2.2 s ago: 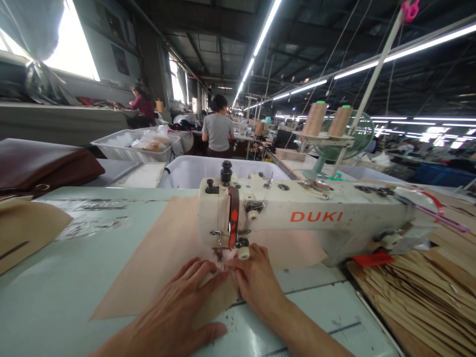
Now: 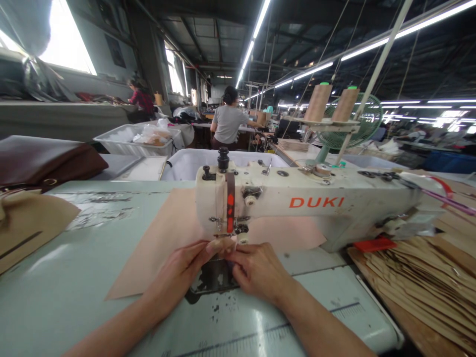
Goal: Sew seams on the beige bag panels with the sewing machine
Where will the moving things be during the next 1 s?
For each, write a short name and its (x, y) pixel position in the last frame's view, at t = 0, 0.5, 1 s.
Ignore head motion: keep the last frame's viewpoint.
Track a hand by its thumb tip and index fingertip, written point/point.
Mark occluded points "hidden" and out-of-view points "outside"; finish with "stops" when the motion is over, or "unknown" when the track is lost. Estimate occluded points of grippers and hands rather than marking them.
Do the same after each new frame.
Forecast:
left hand: (218, 247)/(227, 243) (220, 261)/(231, 253) (220, 275)/(236, 262)
right hand: (236, 265)/(223, 261) (238, 263)/(231, 264) (235, 249)/(238, 265)

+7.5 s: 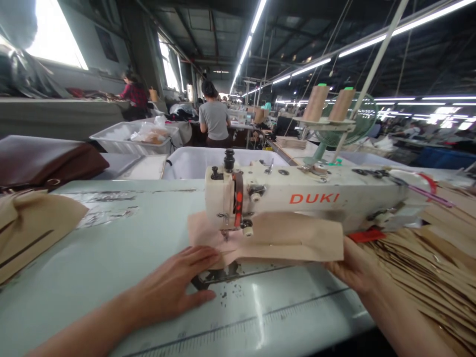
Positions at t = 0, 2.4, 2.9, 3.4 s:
beige bag panel with zipper: (271, 241) (264, 230) (268, 225) (266, 225)
left hand: (211, 292)/(223, 257) (227, 287)/(229, 245) (222, 288)/(230, 250) (223, 288)/(227, 247)

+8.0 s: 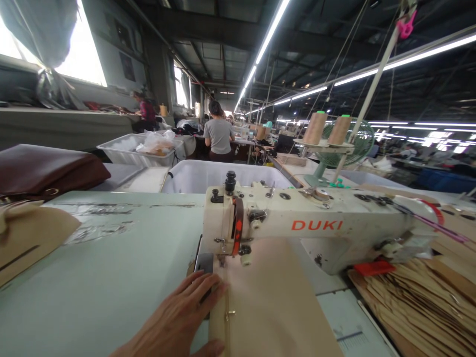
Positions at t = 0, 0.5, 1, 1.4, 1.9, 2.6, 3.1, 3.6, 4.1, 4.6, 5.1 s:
beige bag panel with zipper: (268, 297) (266, 298) (259, 318) (263, 324) (261, 329) (266, 270) (265, 265) (265, 261) (265, 262) (251, 286) outside
left hand: (218, 345)/(229, 290) (212, 322)/(224, 282) (215, 352)/(234, 324) (214, 350)/(236, 334) outside/(236, 335) (212, 317)/(236, 292) (216, 313)/(235, 287) (214, 310)/(232, 276) (215, 312)/(232, 276) (218, 308)/(230, 276) (219, 308)/(222, 273)

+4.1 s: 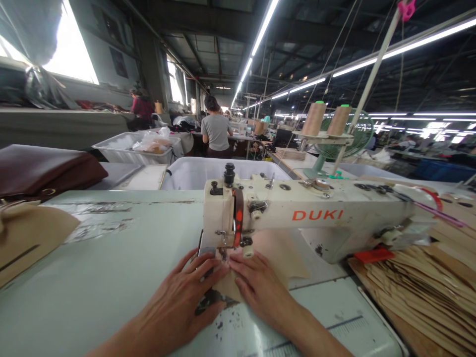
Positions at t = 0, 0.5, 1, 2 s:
beige bag panel with zipper: (266, 253) (253, 276) outside (276, 295)
left hand: (218, 301)/(234, 267) (221, 297)/(232, 267) (222, 297)/(224, 265) (228, 322)/(231, 265)
right hand: (238, 279)/(226, 263) (246, 248)/(244, 244) (238, 279)/(236, 262) (240, 275)/(229, 257)

